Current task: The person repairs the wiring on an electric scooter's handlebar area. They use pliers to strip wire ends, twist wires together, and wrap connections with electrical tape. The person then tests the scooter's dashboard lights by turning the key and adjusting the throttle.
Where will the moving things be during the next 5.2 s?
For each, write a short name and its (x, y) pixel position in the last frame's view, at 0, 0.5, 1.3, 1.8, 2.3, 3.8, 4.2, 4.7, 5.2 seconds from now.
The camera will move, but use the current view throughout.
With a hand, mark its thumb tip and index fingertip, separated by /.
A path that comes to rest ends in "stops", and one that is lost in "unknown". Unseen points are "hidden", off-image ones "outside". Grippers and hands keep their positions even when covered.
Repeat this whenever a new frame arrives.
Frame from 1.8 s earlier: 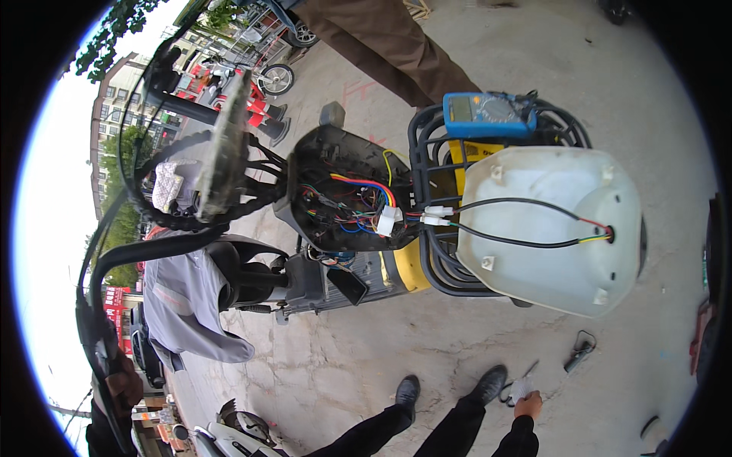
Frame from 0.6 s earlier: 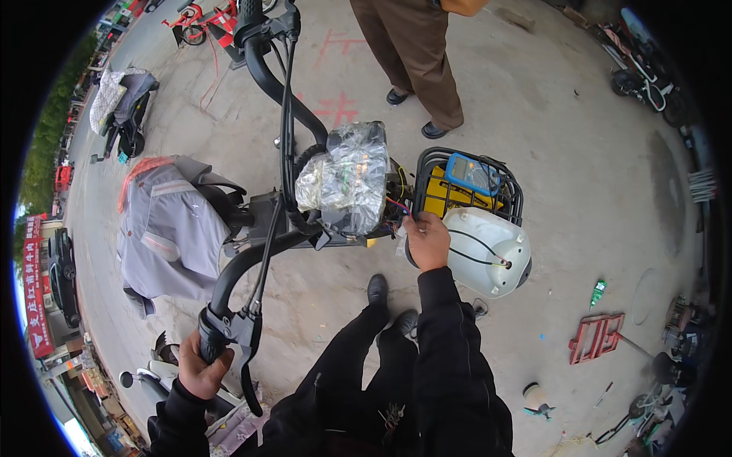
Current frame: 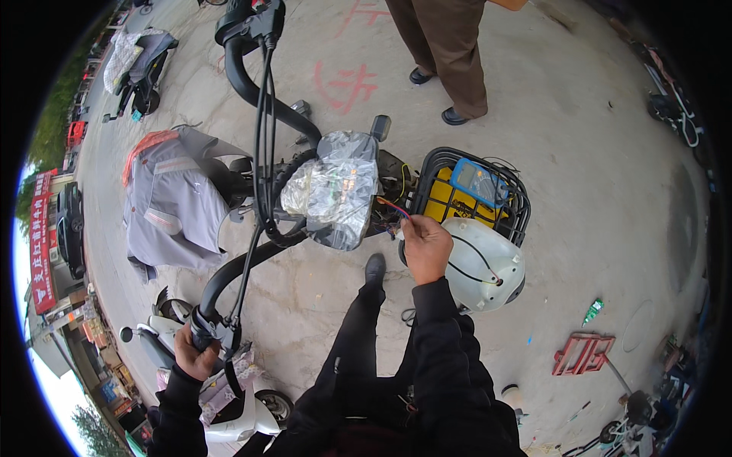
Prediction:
white connector with multicolored wires: (404, 223) (395, 236) (397, 235) (397, 235) (397, 235) (397, 235) (397, 234) hidden hidden
white plastic headlight cover: (483, 264) (483, 264) (483, 264) (483, 264) (483, 264) (468, 261) (474, 261) stops
left hand: (212, 341)/(213, 328) (204, 349)/(203, 335) (199, 359)/(184, 331) (200, 351)/(189, 338) (205, 356)/(196, 347) (214, 356)/(205, 345) (217, 353)/(207, 345) (215, 354)/(204, 343) (209, 354)/(199, 340)
right hand: (404, 222)/(408, 221) (399, 226)/(403, 228) (383, 245)/(388, 241) (358, 234)/(352, 240) (450, 297)/(446, 297) (484, 264)/(489, 248) (388, 237)/(393, 225) (373, 224)/(378, 221) (374, 223)/(382, 214)

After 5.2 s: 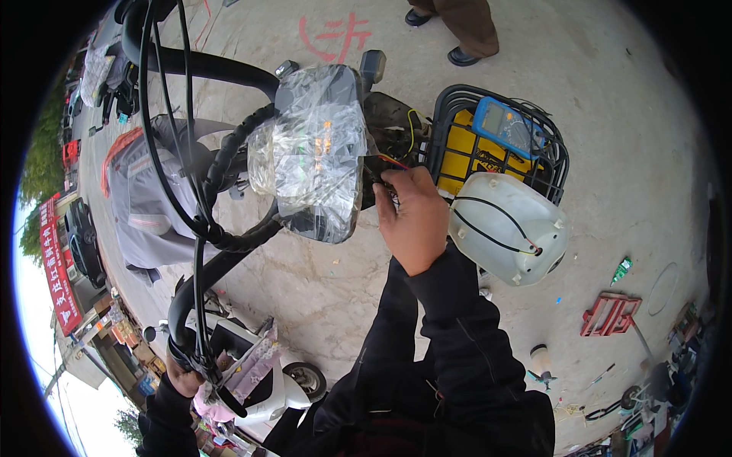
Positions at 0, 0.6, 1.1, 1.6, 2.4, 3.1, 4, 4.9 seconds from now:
white connector with multicolored wires: hidden hidden hidden (408, 202) (385, 223) (382, 224) (413, 210) hidden
left hand: (211, 365)/(200, 349) (208, 368)/(200, 360) (207, 370)/(200, 357) (206, 366)/(195, 355) (198, 366)/(191, 358) (200, 368)/(193, 361) (220, 364)/(196, 342) (448, 353)/(437, 347)
right hand: (379, 188)/(388, 175) (372, 176)/(378, 167) (362, 183)/(370, 171) (430, 197)/(438, 182) (372, 232)/(382, 223) (370, 234)/(378, 226) (421, 205)/(423, 199) (419, 104)/(422, 102)

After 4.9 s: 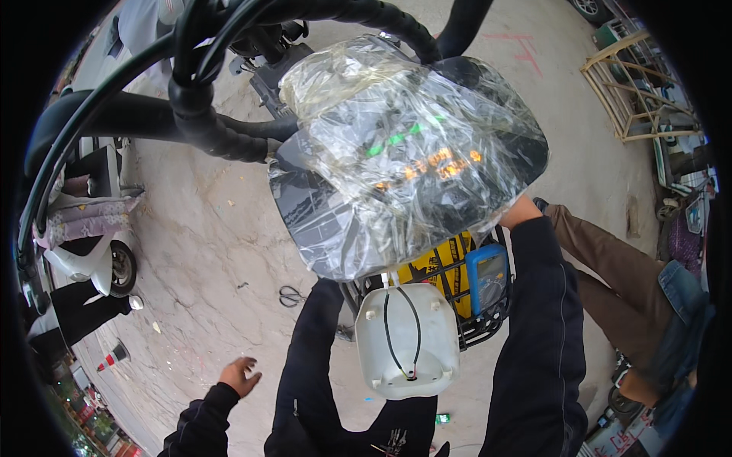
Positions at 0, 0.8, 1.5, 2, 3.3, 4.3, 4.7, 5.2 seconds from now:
white connector with multicolored wires: hidden hidden hidden hidden (330, 277) (345, 274) (352, 273) (387, 253)
yellow wire: hidden hidden hidden hidden (447, 208) (451, 211) (453, 213) (455, 186)
left hand: (257, 373)/(250, 360) (299, 376)/(294, 370) (309, 356)/(306, 350) (332, 260)/(334, 244) (322, 258)/(328, 246) (346, 277)/(347, 265) (359, 278)/(360, 257) (372, 264)/(385, 254)
right hand: (458, 192)/(459, 192) (455, 216)/(447, 216) (451, 195)/(440, 195) (444, 209)/(446, 207) (446, 240)/(445, 234) (446, 223)/(444, 217) (468, 228)/(465, 217) (441, 243)/(436, 229)

